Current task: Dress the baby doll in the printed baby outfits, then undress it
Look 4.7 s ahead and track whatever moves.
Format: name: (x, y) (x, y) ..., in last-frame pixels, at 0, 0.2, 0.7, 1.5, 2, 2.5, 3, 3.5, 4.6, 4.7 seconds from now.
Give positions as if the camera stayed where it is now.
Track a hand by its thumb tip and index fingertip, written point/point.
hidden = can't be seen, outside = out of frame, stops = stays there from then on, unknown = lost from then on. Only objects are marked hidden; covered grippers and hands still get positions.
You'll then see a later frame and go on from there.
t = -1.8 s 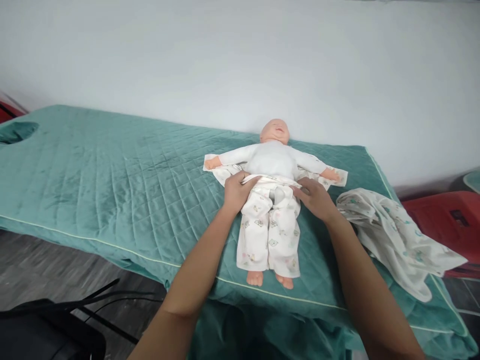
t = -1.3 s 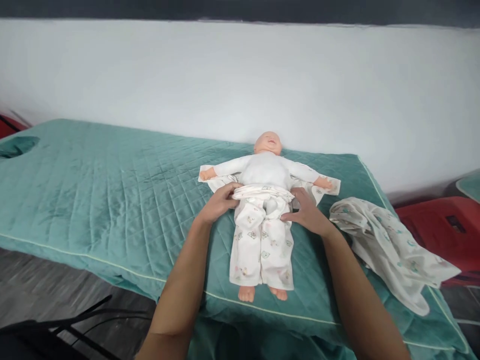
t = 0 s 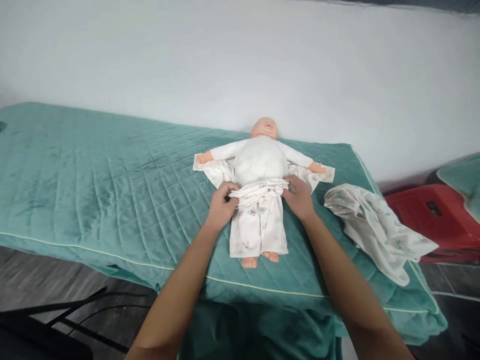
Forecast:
white baby pants with small pastel prints: (258, 217) (260, 219) (261, 223) (261, 214) (258, 221) (262, 226) (263, 235) (266, 262) (258, 253) (259, 269)
left hand: (235, 198)/(239, 191) (245, 199)/(243, 188) (246, 209)/(243, 208) (254, 204)/(248, 195) (252, 227)/(246, 209) (257, 243)/(250, 218) (259, 256)/(258, 225) (251, 278)/(259, 246) (243, 260)/(245, 200) (242, 274)/(251, 202)
right hand: (282, 188)/(282, 187) (282, 197)/(285, 198) (275, 200)/(278, 199) (270, 206)/(275, 202) (271, 220)/(273, 215) (275, 227)/(273, 214) (268, 255)/(273, 243) (278, 285)/(276, 263) unknown

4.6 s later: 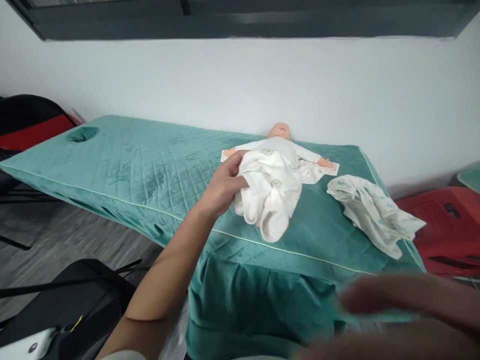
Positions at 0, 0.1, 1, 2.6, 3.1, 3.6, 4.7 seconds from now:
baby doll: (279, 147) (279, 147) (279, 147) (279, 147) (279, 147) (272, 153) (191, 134)
white baby pants with small pastel prints: (267, 192) (267, 199) (276, 176) (269, 139) (240, 181) (227, 182) (227, 182)
left hand: (259, 181)/(261, 156) (258, 181)/(264, 158) (232, 34)/(240, 61) (258, 54)/(241, 44) (234, 171)/(231, 162) (267, 156)/(270, 160) (183, 140)/(187, 154)

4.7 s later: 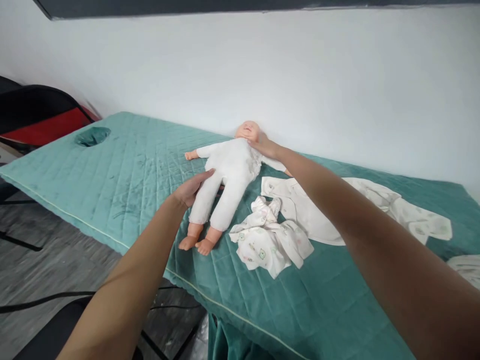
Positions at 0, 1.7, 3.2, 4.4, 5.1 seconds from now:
white baby pants with small pastel prints: (270, 243) hidden outside hidden hidden
white baby top with small pastel prints: (330, 213) hidden outside hidden hidden
white baby pants with teal prints: (467, 268) (467, 268) (467, 268) (467, 268) (432, 257)
left hand: (216, 167)/(218, 182) outside outside outside (411, 257)/(398, 241)

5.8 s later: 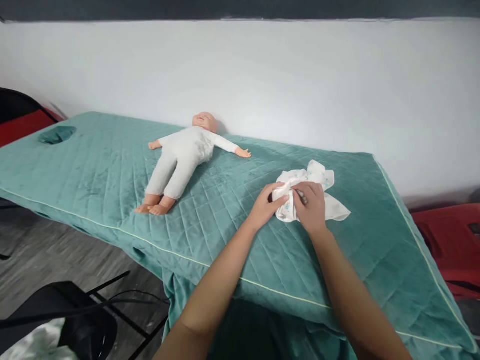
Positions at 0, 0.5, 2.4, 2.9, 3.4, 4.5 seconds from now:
white baby top with teal prints: (324, 195) (324, 195) (290, 197) (286, 201) (316, 218) (284, 221)
white baby pants with teal prints: (293, 194) (292, 194) (399, 238) (398, 249) stops
left hand: (287, 197)/(284, 186) (283, 200)/(285, 188) (271, 174)/(270, 164) (308, 153)/(309, 154) (344, 182)/(340, 168) (268, 198)/(271, 193)
right hand: (294, 192)/(291, 190) (294, 197)/(291, 193) (388, 235)/(397, 223) (404, 243)/(414, 209) (359, 172)/(339, 156) (299, 205)/(291, 194)

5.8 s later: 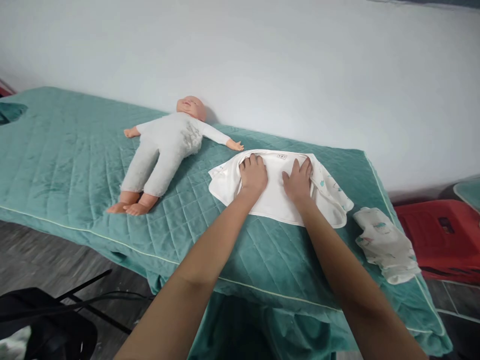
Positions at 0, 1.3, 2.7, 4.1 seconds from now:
left hand: (263, 166)/(259, 160) (264, 169)/(268, 163) (207, 154)/(208, 150) (218, 163)/(219, 161)
right hand: (287, 174)/(297, 161) (280, 176)/(281, 166) (256, 171)/(258, 160) (332, 188)/(339, 190)

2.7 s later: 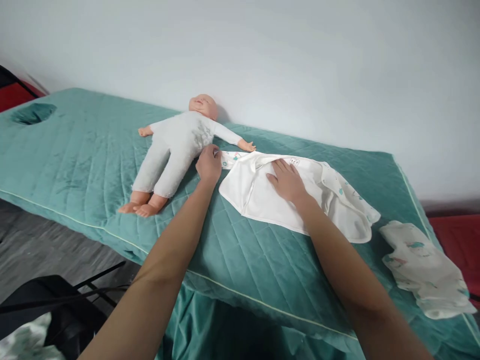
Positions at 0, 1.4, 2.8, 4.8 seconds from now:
baby doll: (184, 133) (184, 133) (184, 133) (261, 133)
white baby top with teal prints: (289, 195) (297, 198) (295, 197) (308, 205)
left hand: (218, 154)/(219, 150) (229, 164)/(230, 162) (242, 165)/(244, 158) (239, 142)/(248, 150)
right hand: (268, 174)/(270, 162) (353, 195)/(362, 198) (286, 195)/(287, 180) (278, 94)/(294, 96)

